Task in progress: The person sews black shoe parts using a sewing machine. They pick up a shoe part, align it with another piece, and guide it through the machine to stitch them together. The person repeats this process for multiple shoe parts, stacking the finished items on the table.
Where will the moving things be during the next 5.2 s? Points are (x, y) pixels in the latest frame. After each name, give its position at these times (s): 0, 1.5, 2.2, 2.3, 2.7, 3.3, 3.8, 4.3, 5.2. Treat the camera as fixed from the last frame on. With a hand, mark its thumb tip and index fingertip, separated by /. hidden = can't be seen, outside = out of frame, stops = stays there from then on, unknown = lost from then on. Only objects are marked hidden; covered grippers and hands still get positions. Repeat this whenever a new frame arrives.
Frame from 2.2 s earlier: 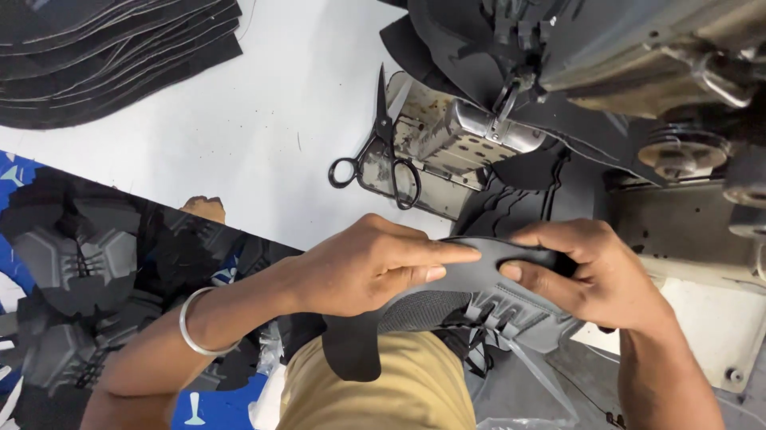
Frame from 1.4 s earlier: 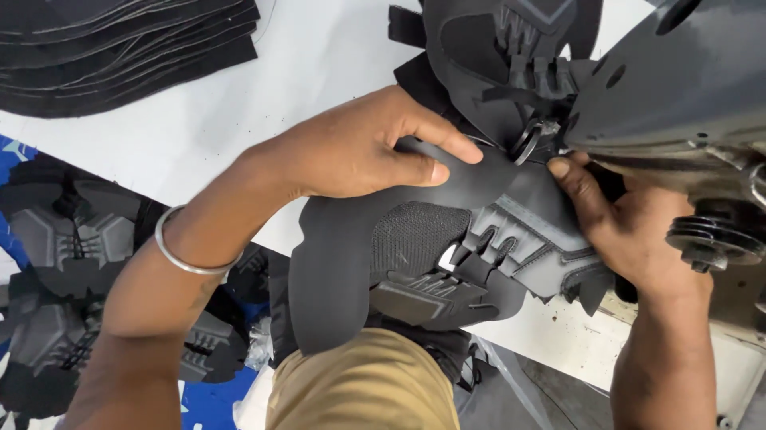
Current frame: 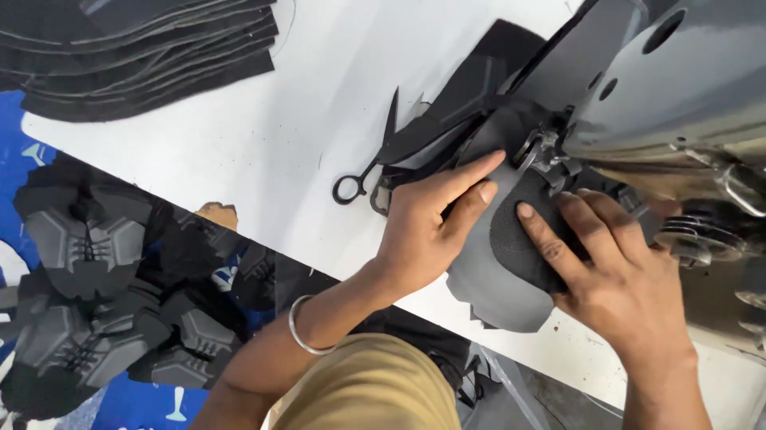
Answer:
black scissors: (381, 155) (416, 223) (404, 162) stops
black shoe upper with grey panels: (574, 215) (557, 176) (571, 234) (573, 230) (585, 212) (584, 195) (585, 188) (587, 187) (582, 196)
curved dark grey toe overlay: (481, 227) (487, 203) (479, 239) (478, 237) (491, 229) (499, 228) (503, 221) (505, 208) (520, 192)
black shoe upper with stitched toe overlay: (473, 90) (371, 65) outside stops
left hand: (491, 186)/(500, 152) (385, 159)/(385, 145) (482, 193)/(478, 147) (478, 194)/(490, 171) (494, 194)/(505, 167) (502, 180)/(511, 149) (497, 202)/(499, 161) (494, 222)/(489, 187) (496, 228)/(495, 202)
right hand: (563, 287)/(520, 208) (427, 248)/(438, 212) (415, 310)/(420, 271) (472, 376)/(458, 343) (559, 258)/(579, 178) (602, 264)/(556, 189) (597, 260)/(555, 187) (594, 257)/(556, 179) (559, 273)/(555, 187)

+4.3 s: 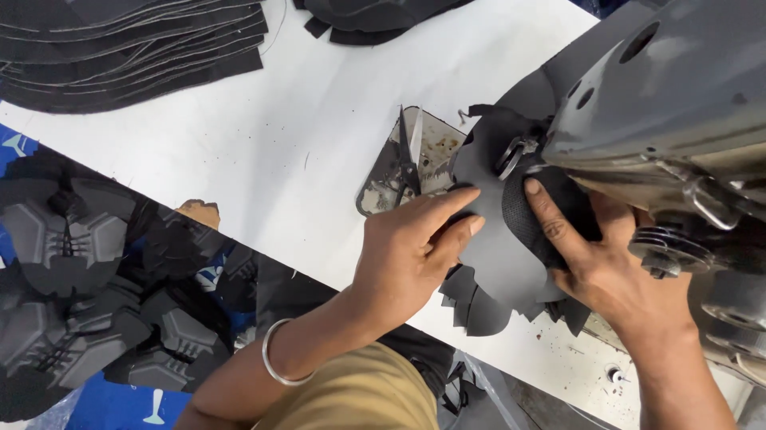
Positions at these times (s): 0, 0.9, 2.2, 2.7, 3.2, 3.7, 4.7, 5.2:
black shoe upper with grey panels: (563, 197) (557, 205) (566, 210) (581, 223) (572, 231) (578, 249) (560, 270) (546, 269)
curved dark grey toe overlay: (488, 215) (502, 199) (481, 218) (486, 216) (483, 216) (477, 200) (475, 184) (480, 171)
left hand: (478, 225)/(474, 193) (480, 231)/(479, 207) (453, 236)/(467, 213) (456, 237)/(467, 218) (455, 232)/(463, 218) (451, 225)/(466, 207) (440, 216)/(440, 217) (431, 208)/(429, 212)
right hand: (569, 265)/(535, 189) (537, 278)/(534, 197) (509, 284)/(539, 186) (500, 283)/(541, 190) (482, 281)/(541, 197) (461, 281)/(542, 201) (418, 273)/(532, 204) (413, 261)/(534, 202)

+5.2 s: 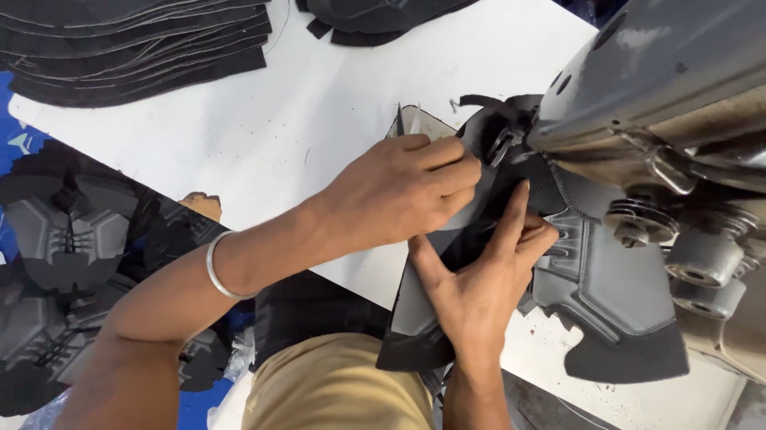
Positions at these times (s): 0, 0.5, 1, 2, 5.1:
black shoe upper with grey panels: (539, 245) (533, 236) (526, 231) (535, 188) (549, 134)
curved dark grey toe overlay: (479, 155) (478, 148) (480, 144) (508, 58) (491, 109)
left hand: (432, 190)/(431, 193) (454, 177)/(453, 139) (452, 181)/(467, 163) (470, 159)/(473, 121) unknown
right hand: (414, 242)/(528, 186) (490, 252)/(518, 220) (488, 254)/(513, 227) (546, 197)/(569, 169) unknown

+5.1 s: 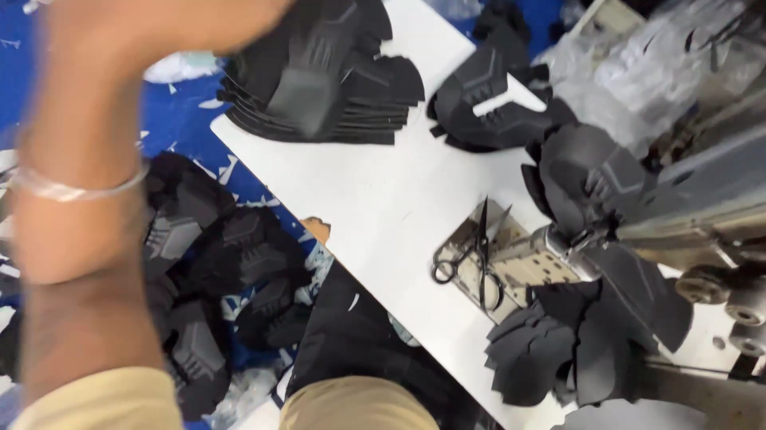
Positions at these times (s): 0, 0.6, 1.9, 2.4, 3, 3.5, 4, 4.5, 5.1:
black shoe upper with grey panels: hidden (521, 347) (520, 351) (539, 375) (528, 426) (523, 426) outside (521, 373) (524, 322)
curved dark grey toe overlay: hidden hidden (463, 307) (491, 386) (475, 354) (467, 359) (494, 377) (463, 328) (452, 271)

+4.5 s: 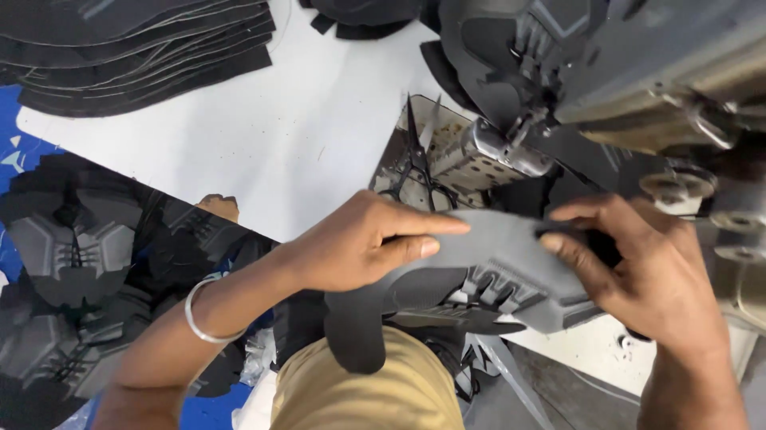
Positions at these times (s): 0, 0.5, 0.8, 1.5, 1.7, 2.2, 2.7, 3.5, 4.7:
black scissors: (418, 159) (418, 159) (418, 159) (418, 159) (418, 159) (418, 159) (418, 159) (417, 188) (394, 125)
black shoe upper with grey panels: (527, 66) (527, 66) (527, 66) (527, 66) (527, 66) (527, 66) (527, 66) (435, 41) hidden
curved dark grey toe overlay: (461, 42) (461, 42) (461, 42) (461, 42) (461, 42) (461, 42) (461, 42) (372, 87) hidden
black shoe upper with grey panels: (485, 293) (483, 230) (479, 226) (532, 204) (531, 198) (542, 183) (538, 168) (550, 114) (532, 186)
curved dark grey toe overlay: (413, 257) (388, 193) (378, 190) (421, 207) (420, 207) (456, 220) (467, 201) (491, 159) (456, 202)
left hand: (434, 247)/(466, 226) (451, 157)/(480, 138) (448, 153)/(476, 135) (463, 146)/(482, 118) (461, 144)/(479, 115) (472, 160)/(480, 136) (470, 156)/(469, 124) (390, 106)/(387, 104) (456, 163)/(469, 149)
right hand: (546, 256)/(560, 217) (563, 153)/(578, 156) (554, 153)/(569, 160) (453, 236)/(496, 191) (472, 253)/(492, 183) (532, 263)/(503, 189) (547, 224)/(583, 204) (414, 238)/(419, 212) (536, 255)/(603, 204)

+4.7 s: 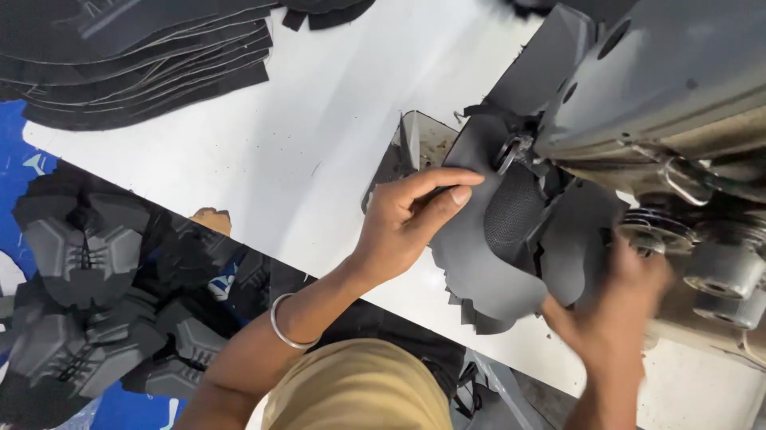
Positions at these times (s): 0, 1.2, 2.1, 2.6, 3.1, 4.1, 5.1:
black shoe upper with grey panels: (545, 221) (553, 197) (561, 192) (556, 190) (562, 190) (571, 203) (581, 217)
curved dark grey toe overlay: (464, 233) (488, 223) (493, 212) (494, 204) (489, 203) (492, 203) (487, 188)
left hand: (465, 197)/(479, 181) (481, 195)/(468, 177) (476, 210)/(483, 175) (460, 216)/(473, 187) (464, 223)/(474, 207) (463, 224)/(474, 206) (462, 207)/(465, 198)
right hand: (547, 284)/(619, 236) (571, 257)/(529, 189) (549, 264)/(528, 184) (535, 254)/(531, 181) (550, 262)/(547, 171) (496, 270)/(541, 181) (481, 270)/(542, 185)

